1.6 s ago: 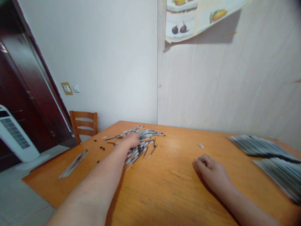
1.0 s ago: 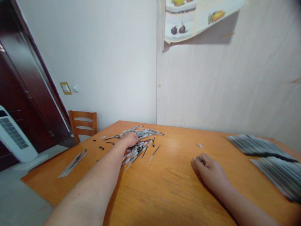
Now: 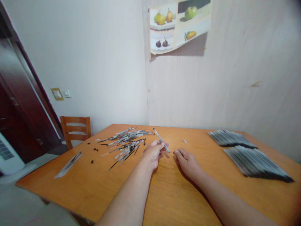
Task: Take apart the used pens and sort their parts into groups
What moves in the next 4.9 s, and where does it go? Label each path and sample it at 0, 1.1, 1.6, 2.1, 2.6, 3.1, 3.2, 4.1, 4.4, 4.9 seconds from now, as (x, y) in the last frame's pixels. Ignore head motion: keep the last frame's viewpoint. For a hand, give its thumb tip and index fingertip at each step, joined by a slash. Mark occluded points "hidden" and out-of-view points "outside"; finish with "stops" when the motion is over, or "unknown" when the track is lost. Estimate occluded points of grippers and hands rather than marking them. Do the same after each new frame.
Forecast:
clear pen barrel: (162, 141) (163, 143) (163, 142) (162, 142) (148, 137) (151, 139) (152, 139) (154, 142) (153, 142) (150, 140)
small clear pen tip cap: hidden hidden hidden (170, 152) (168, 151) (176, 147) (179, 144) hidden hidden hidden
left hand: (165, 144)/(164, 144) (166, 142)/(165, 143) (165, 141)/(164, 142) (164, 140)/(162, 142) (154, 136)/(153, 139) (154, 138)/(153, 140) (154, 138)/(153, 141) (157, 140)/(155, 143) (157, 140)/(155, 143) (155, 140)/(153, 142)
right hand: (175, 152)/(177, 160) (172, 154)/(170, 157) (172, 151)/(169, 158) (169, 151)/(169, 158) (170, 154)/(170, 159) (177, 150)/(177, 151) (182, 148)/(181, 150) (194, 149)/(193, 150) (193, 149)/(191, 148) (193, 148)/(189, 145)

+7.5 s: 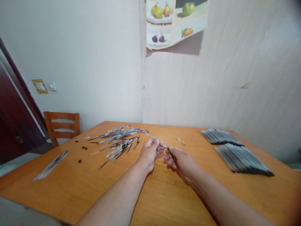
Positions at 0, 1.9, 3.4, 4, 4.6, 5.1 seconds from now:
clear pen barrel: (158, 141) (157, 145) (152, 145) (152, 142) (144, 139) (151, 140)
small black pen end cap: (168, 148) hidden (178, 154) hidden hidden hidden
thin black ink refill: hidden hidden hidden (164, 151) (171, 145) (172, 145)
left hand: (160, 139)/(159, 144) (160, 141)/(158, 146) (153, 141)/(153, 145) (154, 139)/(154, 144) (147, 137)/(148, 142) (153, 144)/(153, 147)
right hand: (169, 147)/(167, 153) (166, 154)/(168, 157) (181, 152)/(180, 155) (169, 155)/(169, 159) (176, 151)/(178, 154) (173, 151)/(176, 155)

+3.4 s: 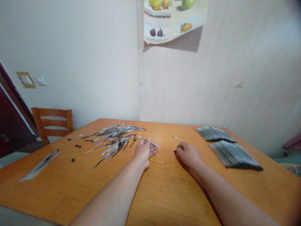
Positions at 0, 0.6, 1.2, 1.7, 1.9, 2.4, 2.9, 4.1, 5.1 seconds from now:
clear pen barrel: (150, 143) (150, 140) (141, 137) (148, 138) (148, 140) (149, 143) stops
thin black ink refill: hidden (161, 148) (168, 142) stops
left hand: (150, 139)/(151, 142) (151, 137)/(151, 141) (144, 135)/(145, 139) (151, 141)/(150, 145) (151, 143)/(149, 145) (150, 146)/(148, 148) (149, 147)/(146, 146) (149, 145)/(146, 146) (132, 143)/(133, 145)
right hand: (178, 149)/(177, 152) (167, 152)/(166, 156) (173, 148)/(175, 151) (170, 149)/(173, 153) (171, 148)/(173, 152) (188, 143)/(187, 147) (188, 144)/(187, 148) stops

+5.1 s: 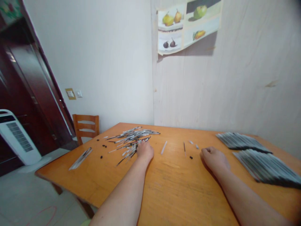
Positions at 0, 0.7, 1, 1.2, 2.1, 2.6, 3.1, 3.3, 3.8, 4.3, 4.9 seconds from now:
left hand: (148, 146)/(149, 147) (144, 142)/(145, 143) (131, 139)/(132, 139) (123, 140)/(124, 138) (124, 139)/(124, 139) (133, 137)/(135, 136) (136, 134)/(137, 132) (138, 133)/(140, 131) (144, 136)/(145, 134) (146, 138)/(145, 135) (144, 136)/(144, 134)

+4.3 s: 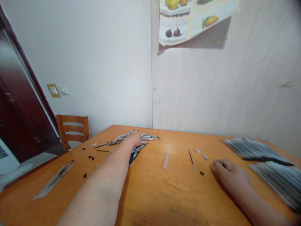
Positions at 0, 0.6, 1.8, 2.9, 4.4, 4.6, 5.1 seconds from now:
left hand: (144, 144)/(142, 141) (141, 142)/(141, 140) (148, 150)/(146, 150) (142, 153)/(140, 153) (136, 158)/(134, 154) (137, 156)/(137, 156) (143, 162)/(141, 161)

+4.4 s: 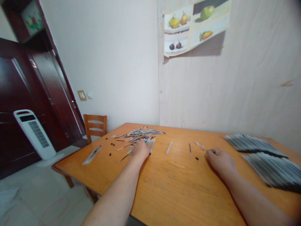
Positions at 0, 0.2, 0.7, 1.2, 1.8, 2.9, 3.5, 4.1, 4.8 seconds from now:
clear pen with black refill: hidden hidden hidden (164, 139) (191, 147) (190, 150) (189, 152) (189, 153) (178, 148)
small clear pen tip cap: hidden hidden hidden hidden hidden hidden hidden (198, 145) (215, 142)
left hand: (145, 146)/(143, 144) (146, 145)/(146, 145) (151, 149)/(149, 149) (161, 145)/(160, 148) (182, 150)/(181, 152) (192, 153)/(190, 157) (190, 152)/(191, 158) (194, 153)/(190, 157) (180, 145)/(183, 150)
right hand: (208, 152)/(208, 157) (208, 152)/(208, 157) (208, 151)/(208, 157) (207, 150)/(206, 154) (206, 140)/(202, 145) (198, 143)/(198, 149) (200, 143)/(198, 150) (198, 143)/(198, 150) (216, 144)/(217, 146)

